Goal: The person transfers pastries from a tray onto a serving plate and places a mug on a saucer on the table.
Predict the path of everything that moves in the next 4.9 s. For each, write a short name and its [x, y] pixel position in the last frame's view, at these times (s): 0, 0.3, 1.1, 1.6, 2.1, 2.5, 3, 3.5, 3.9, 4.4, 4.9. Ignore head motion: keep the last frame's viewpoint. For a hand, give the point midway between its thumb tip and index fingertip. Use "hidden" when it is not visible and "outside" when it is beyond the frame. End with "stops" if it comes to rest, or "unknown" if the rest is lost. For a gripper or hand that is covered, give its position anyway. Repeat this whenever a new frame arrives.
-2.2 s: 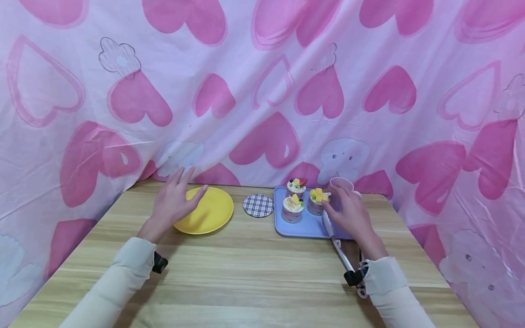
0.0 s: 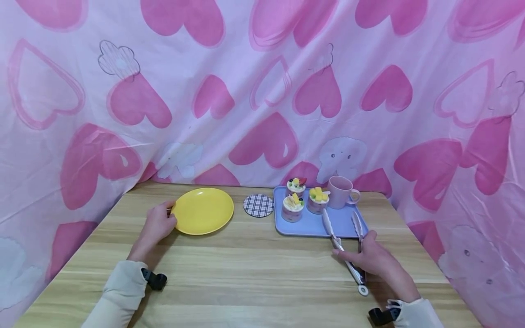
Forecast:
white-tipped metal tongs: [349, 246] [349, 244] [345, 235] [339, 230] [334, 231] [332, 231] [330, 231] [326, 232] [323, 230] [320, 230] [318, 229]
right hand: [356, 245] [356, 243] [352, 234] [345, 230] [340, 235] [339, 236] [335, 235] [332, 238] [327, 235] stops

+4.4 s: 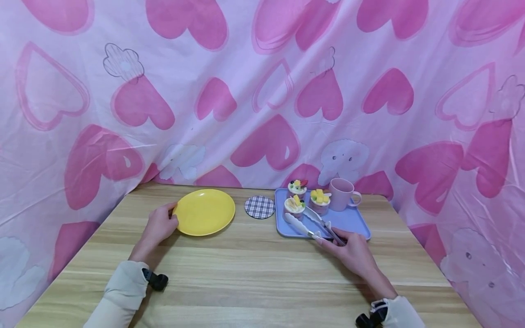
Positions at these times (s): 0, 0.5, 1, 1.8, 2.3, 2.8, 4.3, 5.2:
white-tipped metal tongs: [321, 231] [319, 230] [319, 229] [307, 223] [296, 221] [283, 218] [254, 219] [243, 218]
cupcake with white cream and fruit: [294, 209] [293, 209] [292, 207] [279, 201] [267, 199] [254, 197] [226, 199] [214, 201]
right hand: [327, 235] [327, 236] [326, 234] [314, 228] [301, 225] [287, 222] [258, 223] [245, 223]

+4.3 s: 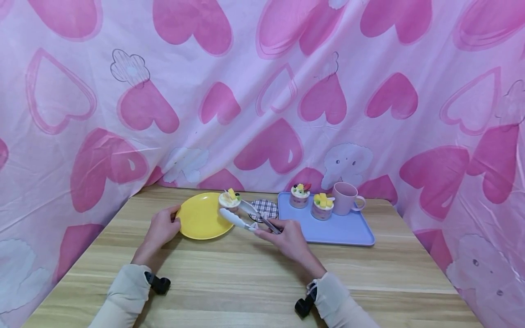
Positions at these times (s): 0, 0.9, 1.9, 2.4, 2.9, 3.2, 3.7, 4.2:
white-tipped metal tongs: [257, 222] [246, 222] [239, 221] [238, 221] [238, 222] [239, 221] [246, 222] [250, 221]
cupcake with white cream and fruit: [230, 202] [217, 204] [212, 203] [210, 205] stops
right hand: [261, 227] [248, 227] [240, 225] [239, 226] [238, 227] [239, 228] [249, 225] [252, 227]

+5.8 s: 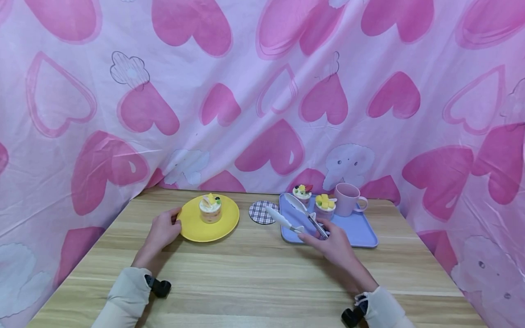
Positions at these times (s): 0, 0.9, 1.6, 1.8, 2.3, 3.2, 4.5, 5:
white-tipped metal tongs: [306, 224] [334, 218] [344, 216] [344, 217] [343, 219] [342, 223] stops
right hand: [310, 227] [336, 224] [349, 219] [350, 219] [348, 221] [346, 224] [347, 230] [348, 229]

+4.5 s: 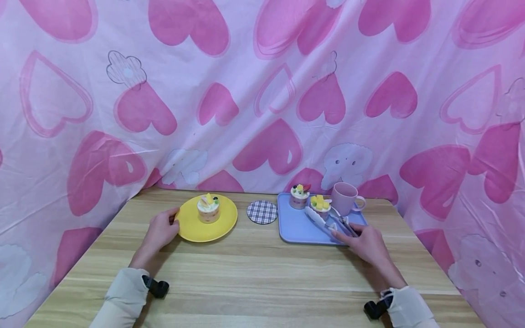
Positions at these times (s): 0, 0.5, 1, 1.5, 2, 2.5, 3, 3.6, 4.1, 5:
white-tipped metal tongs: [339, 226] [339, 225] [337, 224] [334, 224] [332, 225] [328, 225] [320, 226] [311, 228] [303, 228] [291, 227]
cupcake topped with yellow mango cubes: [320, 207] [320, 207] [318, 206] [315, 206] [311, 207] [307, 208] [298, 210] [289, 212] [280, 212] [268, 212]
right hand: [345, 229] [346, 228] [344, 228] [341, 228] [338, 229] [334, 229] [324, 232] [315, 233] [307, 233] [294, 232]

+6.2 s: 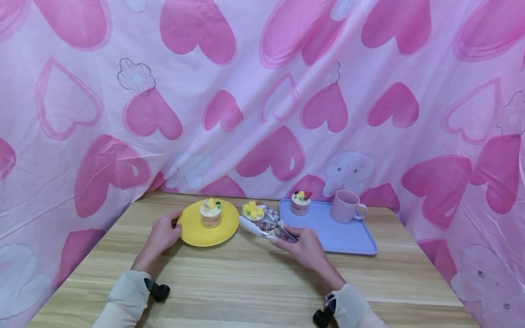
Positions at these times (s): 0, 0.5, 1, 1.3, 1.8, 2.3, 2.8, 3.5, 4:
white-tipped metal tongs: [276, 231] [267, 230] [260, 230] [257, 229] [253, 225] [246, 226] [249, 229] [244, 238] [241, 239]
cupcake topped with yellow mango cubes: [253, 214] [244, 215] [237, 216] [234, 215] [232, 212] [226, 213] [222, 215] [211, 224] [209, 225]
right hand: [277, 235] [269, 235] [261, 236] [258, 234] [256, 230] [249, 230] [252, 234] [244, 243] [242, 243]

